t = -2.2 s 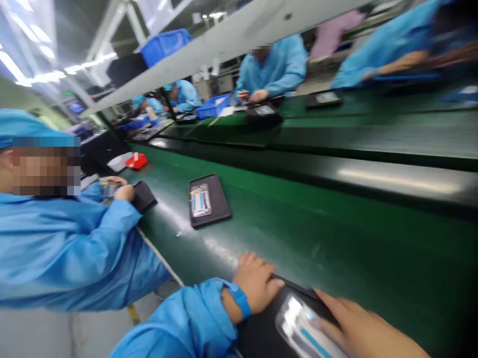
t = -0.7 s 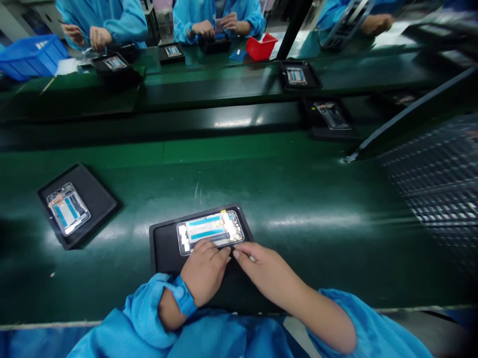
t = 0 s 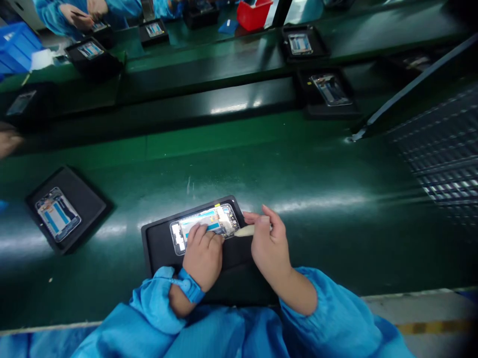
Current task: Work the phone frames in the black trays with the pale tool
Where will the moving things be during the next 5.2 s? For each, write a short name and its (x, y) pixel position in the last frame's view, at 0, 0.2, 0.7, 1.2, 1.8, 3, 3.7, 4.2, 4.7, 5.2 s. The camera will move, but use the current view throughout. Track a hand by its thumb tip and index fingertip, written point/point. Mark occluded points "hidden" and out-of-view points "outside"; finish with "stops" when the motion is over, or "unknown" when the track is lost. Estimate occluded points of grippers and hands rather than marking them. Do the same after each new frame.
black tray with phone frame: (196, 242) (196, 242) (196, 242) (196, 242) (196, 242) (196, 242) (196, 242) (203, 243) (161, 208) (30, 237)
pale pen-shaped tool: (244, 232) (242, 234) (239, 235) (239, 230) (238, 224) (225, 214) (224, 211) (229, 208) (247, 197) (240, 198)
left hand: (219, 239)/(223, 238) (220, 239)/(223, 238) (219, 241)/(223, 239) (218, 241)/(223, 239) (213, 219)/(214, 222) (214, 225)/(215, 216) (213, 218)/(214, 216) (171, 278)/(168, 258) (140, 253)/(139, 255) (67, 240)/(73, 241)
right hand: (258, 217)/(258, 208) (251, 226)/(254, 215) (248, 229)/(247, 220) (234, 218)/(229, 224) (250, 206)/(245, 203) (217, 206)/(212, 206) (232, 194)/(231, 191) (241, 186)/(242, 189) (252, 181)/(252, 182) (241, 180)/(245, 183)

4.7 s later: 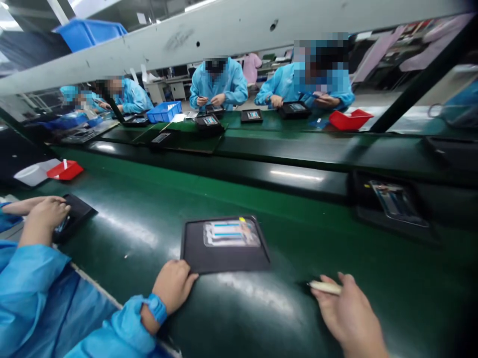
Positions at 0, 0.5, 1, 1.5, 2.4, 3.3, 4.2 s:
black tray with phone frame: (225, 244) (135, 213) (140, 207) stops
black tray with phone frame: (392, 206) (392, 206) (392, 206) (371, 198) (269, 330) (268, 322) (266, 311)
left hand: (195, 273)/(190, 275) (152, 228)/(151, 230) (197, 237)/(191, 233) (198, 237)/(191, 234) (220, 276)/(223, 269) (236, 299)/(238, 288) (270, 357)/(276, 352)
right hand: (337, 273)/(336, 273) (325, 264)/(326, 269) (352, 228)/(354, 224) (361, 219)/(361, 221) (263, 314)/(264, 277) outside outside

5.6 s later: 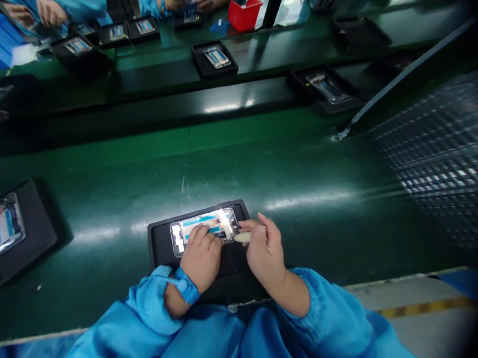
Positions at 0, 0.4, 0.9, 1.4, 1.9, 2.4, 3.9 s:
pale pen-shaped tool: (243, 238) (240, 239) (234, 238) (242, 225) (237, 226) (229, 220) (222, 214)
left hand: (219, 243)/(222, 242) (220, 243)/(222, 243) (219, 243)/(223, 241) (216, 231)/(218, 227) (213, 225)/(214, 226) (215, 226)/(217, 220) (206, 220)/(212, 219)
right hand: (254, 229)/(254, 217) (251, 234)/(251, 222) (235, 236)/(227, 234) (263, 207)/(254, 203) (249, 208)/(245, 204) (239, 204)/(235, 199) (229, 195)/(224, 190)

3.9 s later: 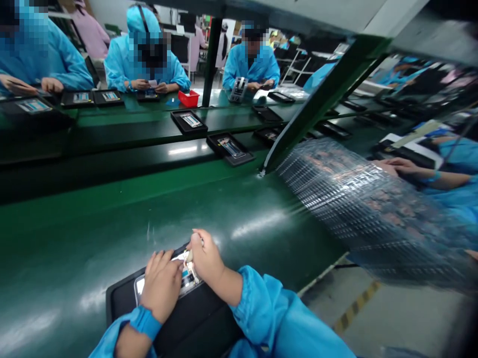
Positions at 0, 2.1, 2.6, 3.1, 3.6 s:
pale pen-shaped tool: (190, 255) (184, 262) (180, 258) stops
left hand: (176, 264)/(182, 262) (130, 271)/(124, 265) (181, 275)/(176, 263) (173, 274)/(174, 275) (177, 274)/(175, 271)
right hand: (194, 235)/(190, 230) (178, 242)/(183, 243) (178, 238)/(181, 238) (176, 241)/(179, 239) (175, 242)/(179, 238)

